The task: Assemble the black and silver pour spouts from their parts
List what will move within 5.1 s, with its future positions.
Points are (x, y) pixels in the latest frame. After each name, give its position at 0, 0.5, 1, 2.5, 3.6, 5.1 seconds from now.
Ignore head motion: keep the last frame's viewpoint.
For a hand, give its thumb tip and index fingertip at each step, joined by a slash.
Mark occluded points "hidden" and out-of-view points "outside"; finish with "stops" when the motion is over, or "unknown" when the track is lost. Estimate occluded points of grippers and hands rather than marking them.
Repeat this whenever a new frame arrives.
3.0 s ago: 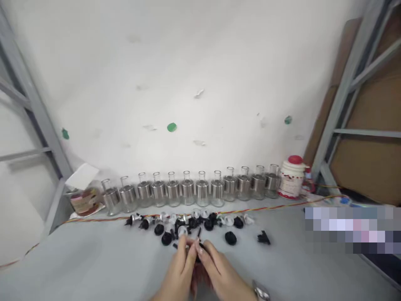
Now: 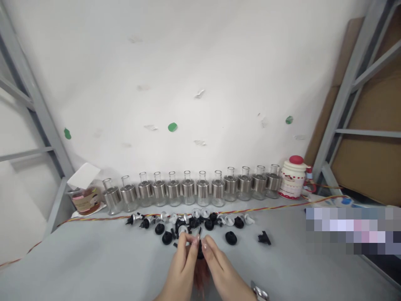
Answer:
right hand: (203, 242)/(195, 251) (204, 243)/(197, 253) (203, 244)/(200, 256) (213, 230)/(208, 231) (203, 252)/(204, 254) (206, 252)/(204, 258)

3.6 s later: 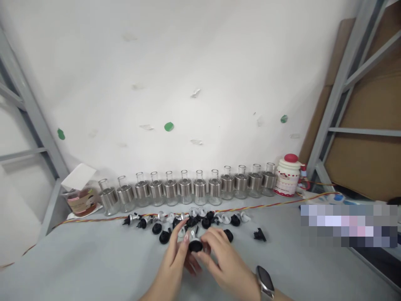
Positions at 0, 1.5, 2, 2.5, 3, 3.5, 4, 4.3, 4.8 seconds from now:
silver pour spout with black base: (195, 243) (196, 254) (196, 252) (198, 259) (199, 260) (200, 261) (198, 257) (197, 256) (196, 252)
left hand: (188, 234)/(187, 224) (198, 265)/(195, 265) (197, 253)/(195, 265) (196, 246)/(204, 257) (197, 248)/(203, 263) (201, 250)/(201, 264) (199, 247)/(200, 259) (198, 246)/(200, 259) (195, 244)/(197, 256)
right hand: (199, 251)/(200, 253) (202, 251)/(200, 257) (201, 247)/(200, 259) (201, 249)/(194, 256) (202, 245)/(194, 254) (201, 246)/(198, 262) (199, 245)/(199, 261) stops

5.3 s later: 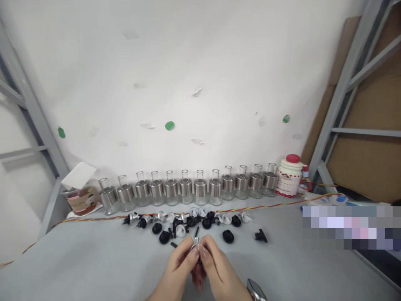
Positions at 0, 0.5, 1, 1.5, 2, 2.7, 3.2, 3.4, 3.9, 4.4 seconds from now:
silver pour spout with black base: (197, 250) (196, 248) (196, 252) (198, 252) (189, 239) stops
left hand: (200, 248)/(199, 262) (197, 256)/(198, 260) (196, 255)/(196, 266) (195, 241)/(199, 256) (191, 234)/(179, 243) (194, 240)/(184, 225) (197, 244)/(193, 233) stops
right hand: (200, 247)/(199, 261) (202, 257)/(196, 257) (203, 249)/(201, 261) (204, 238)/(206, 254) (224, 225)/(217, 222) (222, 224)/(216, 225) (223, 226)/(217, 225) (224, 224)/(218, 223) (222, 225)/(218, 227) (222, 225)/(217, 227)

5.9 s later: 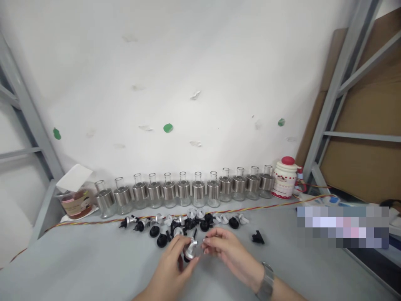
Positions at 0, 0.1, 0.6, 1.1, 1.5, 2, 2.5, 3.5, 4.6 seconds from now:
silver pour spout with black base: (190, 251) (189, 251) (189, 251) (194, 258) (191, 251) (175, 239) (180, 240) (180, 242) (182, 244)
thin black spout lever: (195, 233) (195, 233) (195, 233) (195, 233) (195, 233) (197, 243) (203, 246) (207, 249) (201, 236)
left hand: (196, 257)/(196, 247) (195, 257)/(196, 247) (198, 258)/(196, 248) (203, 268)/(200, 259) (200, 256)/(200, 252) (182, 229)/(181, 227) (182, 230)/(187, 230) (182, 228)/(188, 237) (186, 233)/(187, 244)
right hand: (206, 238)/(208, 239) (207, 235)/(209, 240) (205, 239)/(206, 239) (200, 242)/(201, 246) (206, 238)/(197, 256) (201, 249)/(192, 242) (201, 256)/(198, 243) (209, 233)/(204, 235) (204, 237)/(209, 240)

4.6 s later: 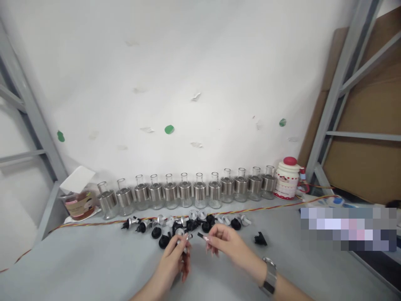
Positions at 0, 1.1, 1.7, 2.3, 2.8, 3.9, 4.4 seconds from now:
silver pour spout with black base: (184, 245) (192, 260) (191, 262) (190, 263) (190, 264) (192, 264) (194, 270)
thin black spout lever: (203, 237) (202, 255) (200, 258) (198, 260) (199, 261) (199, 260) (199, 268)
left hand: (188, 234)/(189, 245) (200, 263)/(198, 263) (197, 262)/(195, 263) (200, 264)/(195, 266) (200, 263)/(195, 266) (197, 249)/(197, 265) (197, 256)/(197, 272)
right hand: (206, 238)/(211, 241) (207, 243)/(206, 236) (204, 246)/(206, 256) (202, 247)/(205, 256) (203, 249)/(207, 257) (203, 252)/(200, 265) (205, 262)/(201, 275)

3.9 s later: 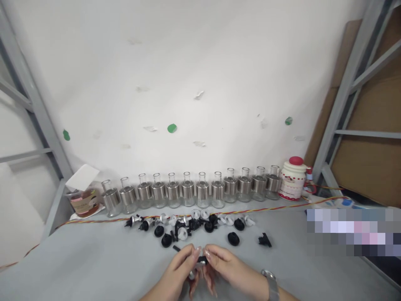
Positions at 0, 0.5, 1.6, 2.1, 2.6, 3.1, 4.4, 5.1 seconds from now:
silver pour spout with black base: (195, 263) (197, 269) hidden hidden (128, 234) stops
silver spout top: (182, 234) (182, 234) (182, 234) (182, 234) (182, 234) (182, 234) (194, 245) (197, 241)
black round stopper: (209, 227) (209, 227) (209, 227) (209, 227) (209, 227) (209, 239) (201, 244) (202, 245)
left hand: (200, 248)/(200, 264) (200, 255)/(200, 272) (155, 216)/(148, 221) (145, 216)/(138, 220) (166, 229)/(163, 231) (179, 232)/(183, 221) (191, 232)/(200, 233) (200, 247)/(200, 229)
right hand: (206, 251)/(203, 265) (208, 262)/(204, 275) (207, 244)/(216, 248) (206, 247)/(214, 250) (216, 233)/(206, 221) (210, 240)/(206, 237) (208, 250)/(200, 239) (210, 254)/(203, 244)

